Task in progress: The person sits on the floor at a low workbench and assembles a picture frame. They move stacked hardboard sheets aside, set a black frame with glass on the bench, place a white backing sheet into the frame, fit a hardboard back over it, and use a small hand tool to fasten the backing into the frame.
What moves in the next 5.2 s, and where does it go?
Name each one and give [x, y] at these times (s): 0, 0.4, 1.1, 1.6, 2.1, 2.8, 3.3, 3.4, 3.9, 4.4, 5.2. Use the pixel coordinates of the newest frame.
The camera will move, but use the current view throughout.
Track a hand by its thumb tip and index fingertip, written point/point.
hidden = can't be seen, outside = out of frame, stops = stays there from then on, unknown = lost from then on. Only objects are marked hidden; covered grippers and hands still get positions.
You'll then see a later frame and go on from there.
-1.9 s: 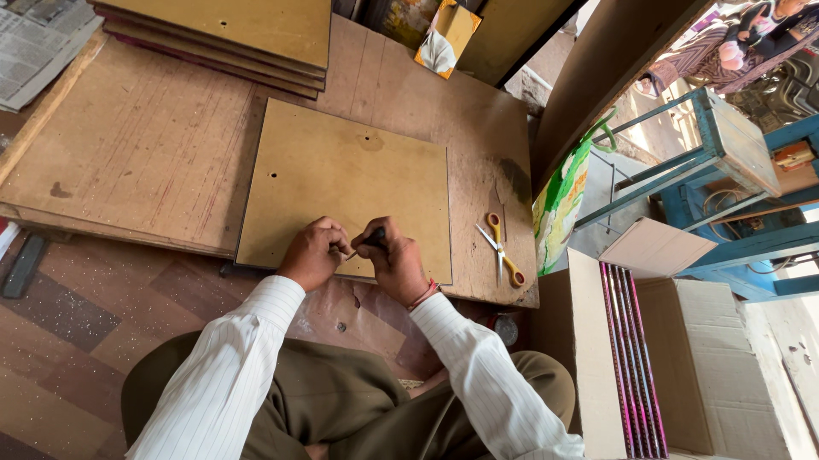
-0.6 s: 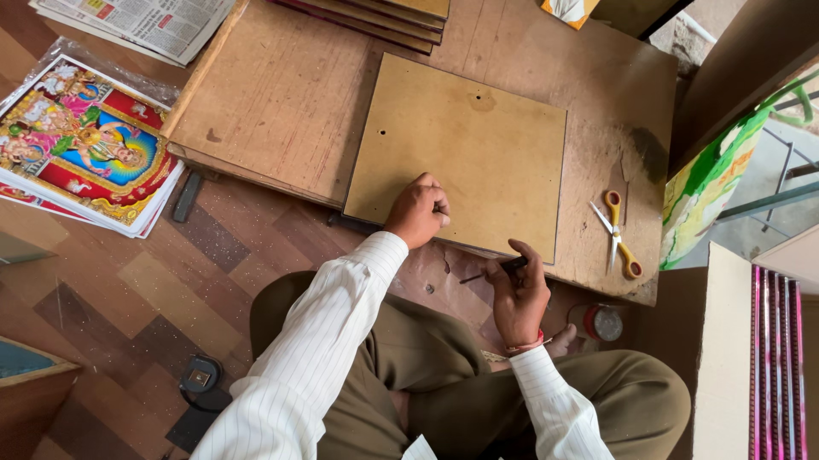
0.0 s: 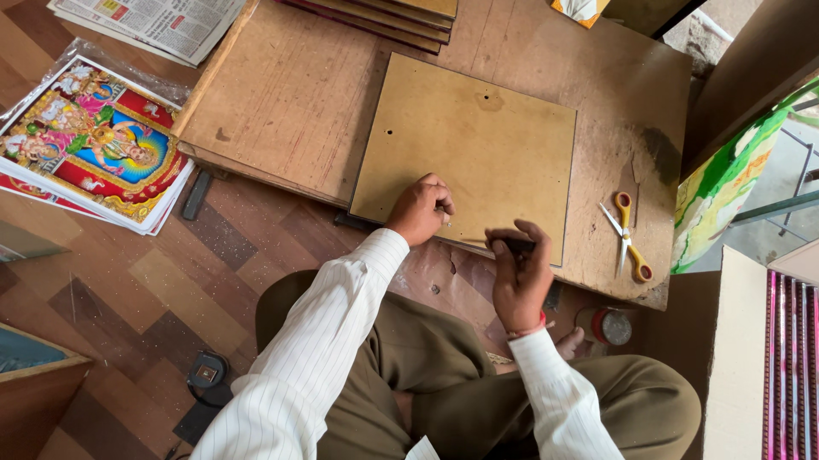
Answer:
black-handled screwdriver: [504, 244] [482, 229] [483, 224] [479, 217] [502, 225] [455, 307] stops
left hand: [445, 220]/[445, 213] [446, 219]/[446, 213] [444, 217]/[446, 214] [444, 216]/[446, 213] [447, 213]/[447, 209] [439, 214]/[444, 204] [365, 183]/[346, 181] [356, 176]/[340, 174] [343, 167]/[330, 162] [391, 251]/[393, 253] [419, 259]/[415, 257]
right hand: [501, 244]/[519, 224] [487, 230]/[497, 215] [480, 217]/[492, 214] [470, 206]/[486, 207] [489, 218]/[508, 217] [474, 285]/[480, 272] [539, 241]/[543, 243] [535, 243]/[539, 245] [532, 239]/[539, 239] [563, 257]/[566, 253] [505, 273]/[504, 261]

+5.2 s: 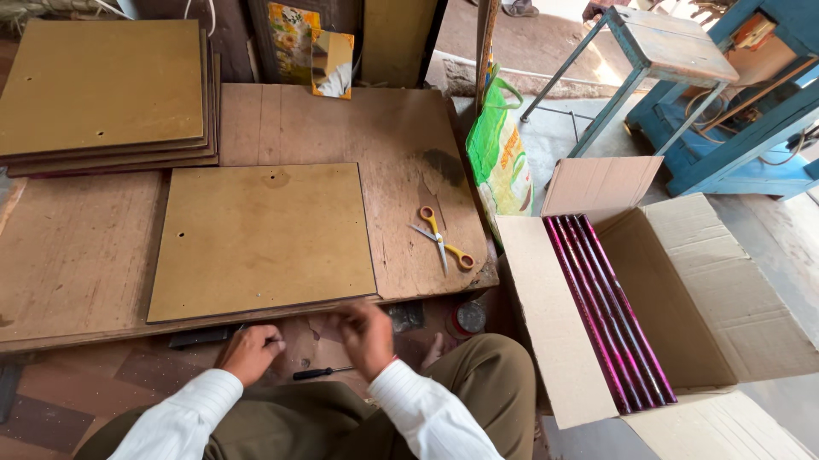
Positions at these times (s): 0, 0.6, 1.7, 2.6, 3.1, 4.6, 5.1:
black-handled screwdriver: [321, 372] [321, 372] [321, 372] [321, 372] [321, 372] [340, 265] [342, 266]
left hand: [280, 344]/[277, 344] [300, 348]/[304, 349] [343, 291]/[342, 286] [338, 287]/[339, 279] [346, 286]/[343, 282] [352, 282]/[351, 281] [351, 285]/[352, 282]
right hand: [343, 320]/[338, 309] [314, 354]/[309, 352] [368, 286]/[369, 288] [367, 286]/[368, 289] [367, 285]/[369, 288] [361, 263]/[351, 234] [363, 263]/[348, 236]

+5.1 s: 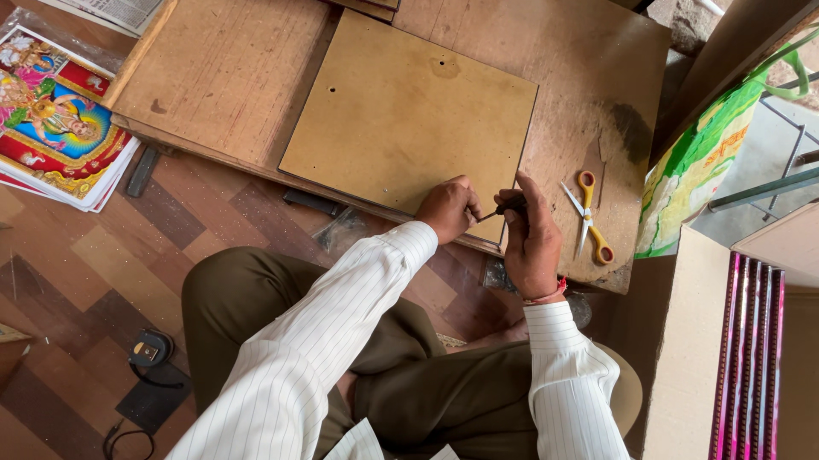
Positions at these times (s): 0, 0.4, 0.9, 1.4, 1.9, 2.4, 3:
right hand: [514, 212]/[519, 176] [516, 212]/[520, 178] [514, 212]/[519, 183] [511, 211]/[530, 183] [512, 209]/[534, 184] [513, 210]/[541, 176] [506, 210]/[531, 185]

